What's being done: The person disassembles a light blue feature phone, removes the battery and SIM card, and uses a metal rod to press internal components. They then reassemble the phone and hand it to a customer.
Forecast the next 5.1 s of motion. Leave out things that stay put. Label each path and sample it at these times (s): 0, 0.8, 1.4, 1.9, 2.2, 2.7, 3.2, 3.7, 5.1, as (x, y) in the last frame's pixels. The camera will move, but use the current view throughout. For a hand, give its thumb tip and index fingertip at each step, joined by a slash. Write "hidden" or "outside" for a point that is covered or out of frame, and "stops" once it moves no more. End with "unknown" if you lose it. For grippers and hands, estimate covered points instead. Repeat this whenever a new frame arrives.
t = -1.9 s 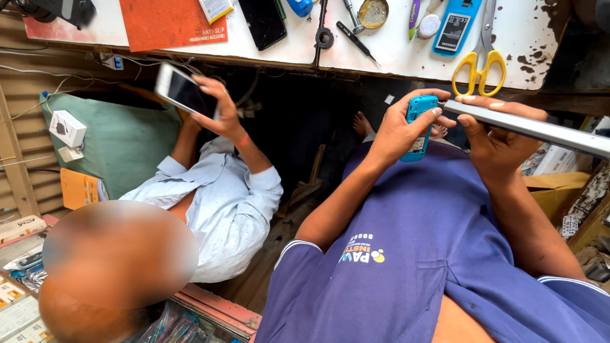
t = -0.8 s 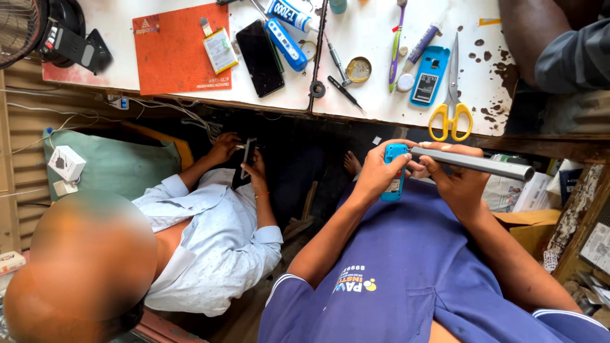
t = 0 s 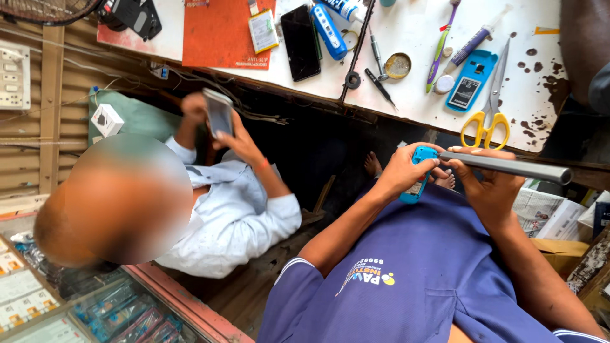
light blue feature phone: (418, 174) (398, 179) (390, 179) (402, 152) (406, 149) (408, 148) (405, 145) (426, 149) (443, 183)
long grey metal screwdriver: (503, 166) (423, 76) (428, 66) stops
black phone battery: (464, 92) (464, 92) (464, 92) (478, 89) (502, 80) (495, 102) (492, 100) (488, 113) (496, 169)
left hand: (436, 162)/(443, 154) (410, 159)/(417, 158) (399, 163)/(399, 157) (396, 139)/(411, 134) (398, 135)/(414, 130) (397, 130)/(417, 127) (392, 130)/(414, 126) (412, 133)/(434, 127) (443, 167)/(466, 155)
right hand: (455, 162)/(476, 152) (420, 104)/(451, 62) (469, 88)/(472, 86) (469, 108)/(480, 75) (491, 83)/(498, 69) (477, 105)/(487, 103) (477, 105)/(491, 102) (461, 115)/(472, 113) (462, 167)/(472, 158)

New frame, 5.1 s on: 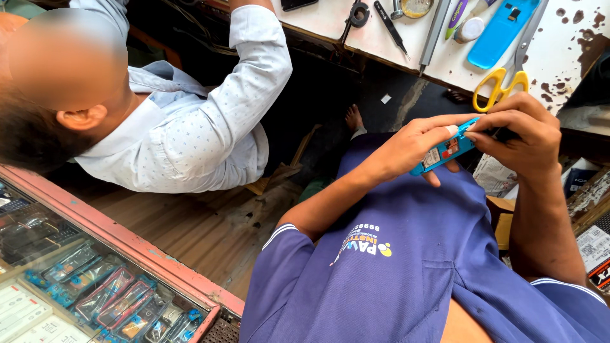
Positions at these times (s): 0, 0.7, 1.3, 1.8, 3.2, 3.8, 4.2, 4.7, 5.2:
light blue feature phone: (446, 148) (433, 157) (432, 160) (425, 156) (405, 122) (420, 125) stops
long grey metal screwdriver: (437, 25) (437, 25) (437, 25) (437, 25) (550, 41) (526, 111) stops
black phone battery: (505, 134) hidden hidden (513, 46) (509, 38) stops
left hand: (452, 129)/(475, 119) (441, 137)/(462, 129) (440, 135)/(460, 133) (433, 132)/(454, 131) (397, 97)/(421, 85) (415, 99)/(439, 88) (416, 99)/(440, 87) stops
right hand: (467, 133)/(480, 122) (454, 142)/(463, 130) (452, 143)/(459, 132) (511, 46)/(520, 29) (512, 74)/(535, 41) (484, 112)/(519, 99) (480, 116)/(512, 105) stops

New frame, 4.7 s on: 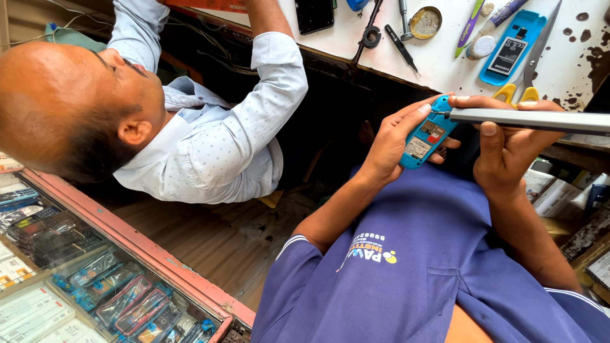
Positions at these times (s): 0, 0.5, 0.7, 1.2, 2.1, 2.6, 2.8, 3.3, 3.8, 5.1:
light blue feature phone: (427, 132) (429, 131) (429, 131) (431, 131) (433, 131) (432, 131) (432, 131) (431, 130) (430, 131) (399, 137)
long grey metal screwdriver: (530, 120) (530, 123) (530, 128) (531, 131) (533, 133) (530, 132) (530, 133) (527, 138) (525, 143) (470, 38)
left hand: (424, 107)/(447, 96) (425, 107)/(449, 95) (425, 107)/(448, 95) (427, 106)/(450, 93) (430, 106)/(452, 93) (429, 106)/(452, 93) (429, 107)/(450, 92) (427, 106)/(447, 91) (428, 108)/(446, 93) (399, 117)/(408, 108)
right hand: (485, 124)/(516, 109) (482, 126)/(514, 112) (479, 129)/(513, 115) (482, 131)/(515, 115) (481, 133)/(511, 113) (482, 134)/(516, 122) (482, 134)/(515, 122) (473, 132)/(504, 123) (470, 134)/(499, 125) (449, 71)/(470, 54)

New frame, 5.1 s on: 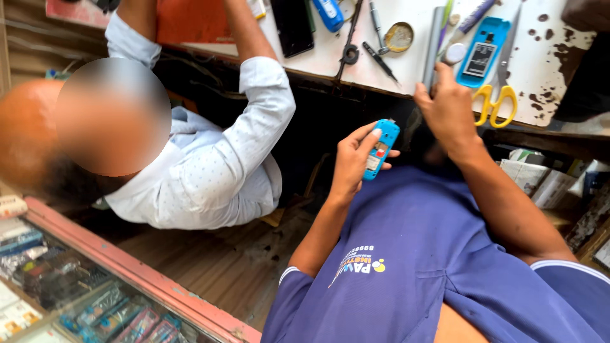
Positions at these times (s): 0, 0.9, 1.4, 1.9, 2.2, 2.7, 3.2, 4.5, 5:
light blue feature phone: (379, 150) (389, 129) (401, 125) (379, 119) (390, 111) (402, 114) (406, 115) (408, 119) (405, 114)
long grey metal screwdriver: (434, 50) (413, 48) stops
black phone battery: (479, 60) (485, 64) (499, 44) (489, 80) (451, 125) (446, 125) (444, 126) (448, 112) (413, 124)
left hand: (376, 131)/(385, 121) (382, 118)/(390, 101) (400, 134)/(393, 107) (379, 116)/(382, 102) (395, 124)/(388, 93) (405, 129)/(394, 93) (406, 130)/(398, 96) (406, 131)/(400, 100) (401, 124)/(396, 98)
right hand: (417, 83)/(435, 65) (479, 64)/(483, 50) (486, 50)/(491, 42) (457, 81)/(465, 78) (423, 129)/(425, 120) (419, 134)/(422, 125) (419, 133)/(419, 130) (454, 113)/(466, 99) (418, 139)/(426, 116)

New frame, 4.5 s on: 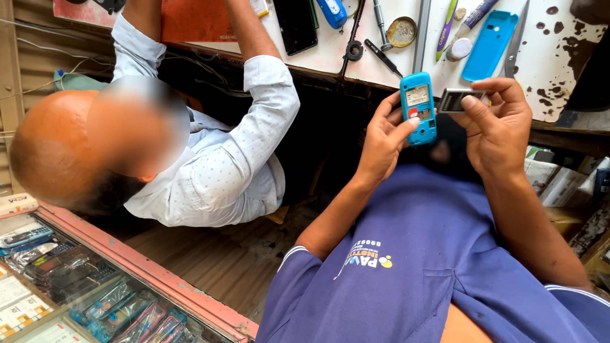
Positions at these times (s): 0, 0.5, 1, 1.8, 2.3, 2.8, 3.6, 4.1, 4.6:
light blue feature phone: (418, 109) (415, 104) (432, 113) (396, 118) (389, 103) (416, 108) (429, 121) outside outside
black phone battery: (461, 100) (424, 114) (433, 111) (403, 117) (394, 109) hidden hidden hidden hidden
light blue phone back cover: (490, 47) (490, 47) (490, 47) (494, 44) (471, 66) (421, 110) hidden hidden hidden
left hand: (416, 121)/(410, 89) (411, 114)/(406, 87) (427, 125)/(424, 97) (394, 124)/(386, 110) (383, 100)/(383, 73) (423, 117)/(404, 72) (419, 107)/(414, 92) (391, 104)/(394, 91) (381, 111)/(388, 106)
right hand: (467, 102)/(480, 87) (428, 129)/(437, 105) (436, 126)/(455, 90) (478, 75)/(518, 34) (477, 90)/(481, 68) (414, 149)/(421, 95) (414, 141)/(435, 104) outside outside

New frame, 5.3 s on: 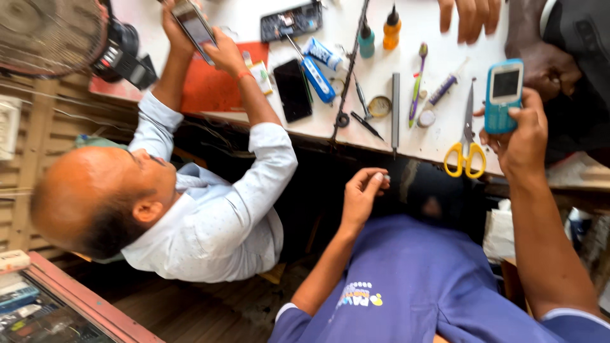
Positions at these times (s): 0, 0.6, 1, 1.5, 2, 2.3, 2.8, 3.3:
light blue feature phone: (503, 97) (518, 90) (516, 77) (515, 78) (501, 45) (489, 34) (479, 32) (484, 22)
left hand: (379, 175)/(386, 172) (388, 175)/(395, 174) (387, 176)/(393, 174) (385, 175)/(391, 174) (384, 179)/(391, 177) (376, 181)/(382, 178) (370, 182)/(377, 179) (367, 185)/(373, 181)
right hand: (515, 111)/(504, 98) (529, 103)/(520, 91) (528, 92)/(518, 76) (528, 92)/(518, 79) (513, 60)/(505, 42) (503, 45)/(495, 28) (493, 42)/(483, 32) (495, 37)/(487, 20)

